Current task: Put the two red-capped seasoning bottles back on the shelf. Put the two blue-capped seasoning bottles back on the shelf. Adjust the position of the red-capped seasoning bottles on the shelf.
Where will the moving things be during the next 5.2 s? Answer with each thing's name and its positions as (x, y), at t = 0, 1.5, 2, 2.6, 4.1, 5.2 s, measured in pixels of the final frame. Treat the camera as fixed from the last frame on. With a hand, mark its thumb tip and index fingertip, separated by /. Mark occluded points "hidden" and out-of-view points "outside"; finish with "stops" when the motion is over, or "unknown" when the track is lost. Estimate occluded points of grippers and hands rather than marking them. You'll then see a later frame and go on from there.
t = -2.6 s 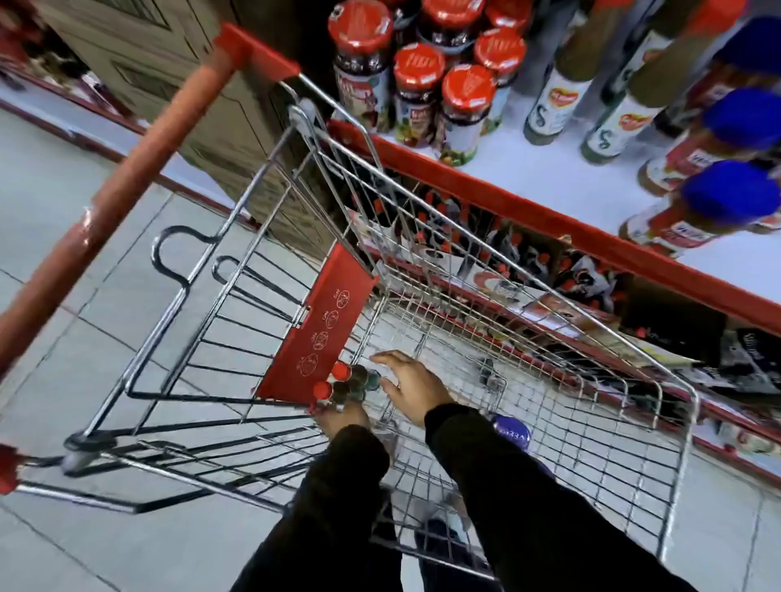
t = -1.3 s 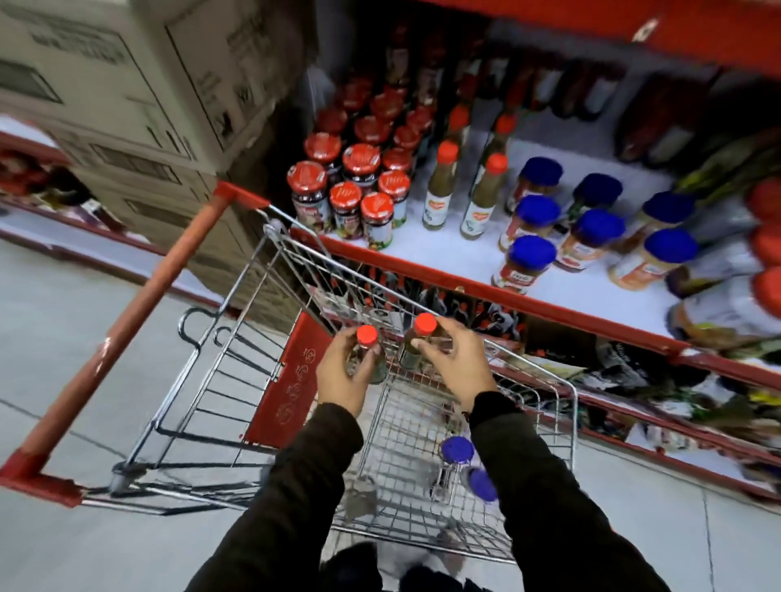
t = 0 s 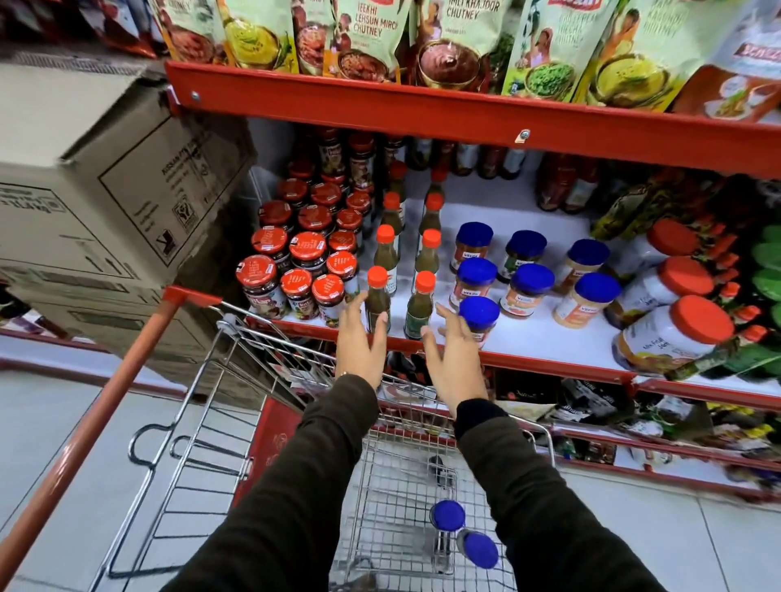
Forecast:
blue-capped jar with dark label: (445, 524) (446, 517) (456, 496) (546, 364) (537, 327) (537, 327)
blue-capped jar with orange label: (475, 548) (484, 537) (522, 512) (626, 382) (597, 336) (597, 336)
left hand: (383, 313)/(369, 294) (449, 531)/(443, 498) (465, 518)/(441, 479) (560, 385)/(537, 349) (392, 317)/(365, 284) (375, 299)/(370, 275)
right hand: (426, 328)/(435, 306) (481, 555)/(487, 524) (507, 535)/(518, 495) (607, 395)/(637, 365) (443, 320)/(457, 290) (409, 295)/(430, 279)

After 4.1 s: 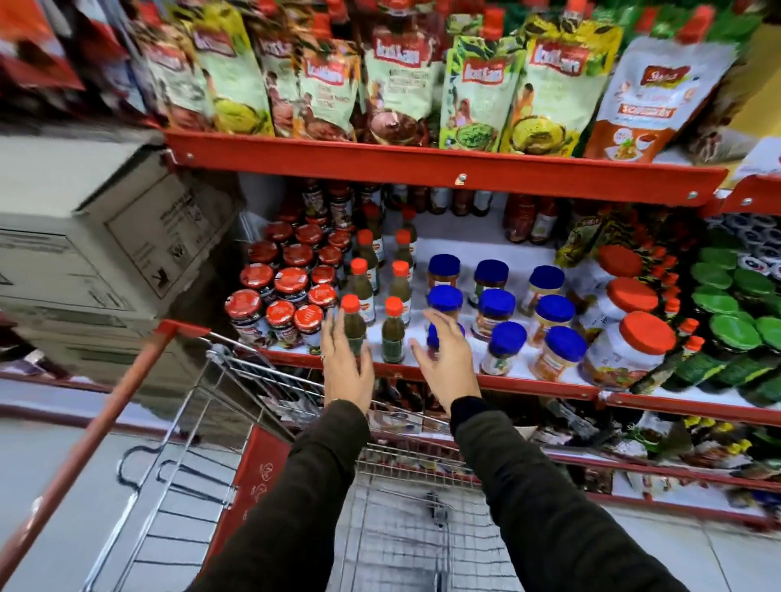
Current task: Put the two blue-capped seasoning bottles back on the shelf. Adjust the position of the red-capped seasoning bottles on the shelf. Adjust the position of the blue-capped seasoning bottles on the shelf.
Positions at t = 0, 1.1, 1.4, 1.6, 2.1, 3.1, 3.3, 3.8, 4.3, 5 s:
left hand: (366, 340)/(341, 312) (353, 326)/(348, 305) (356, 324)/(348, 312) (363, 322)/(346, 312) (361, 322)/(351, 310) (365, 327)/(348, 316) (364, 328)/(349, 312) (412, 353)/(402, 342) (495, 340)/(501, 338) (498, 333)/(495, 329)
right hand: (413, 342)/(425, 315) (382, 321)/(402, 306) (389, 322)/(398, 310) (388, 326)/(396, 310) (388, 322)/(396, 306) (389, 331)/(395, 315) (390, 336)/(399, 312) (493, 345)/(500, 329) (534, 325)/(510, 328) (536, 336)/(511, 335)

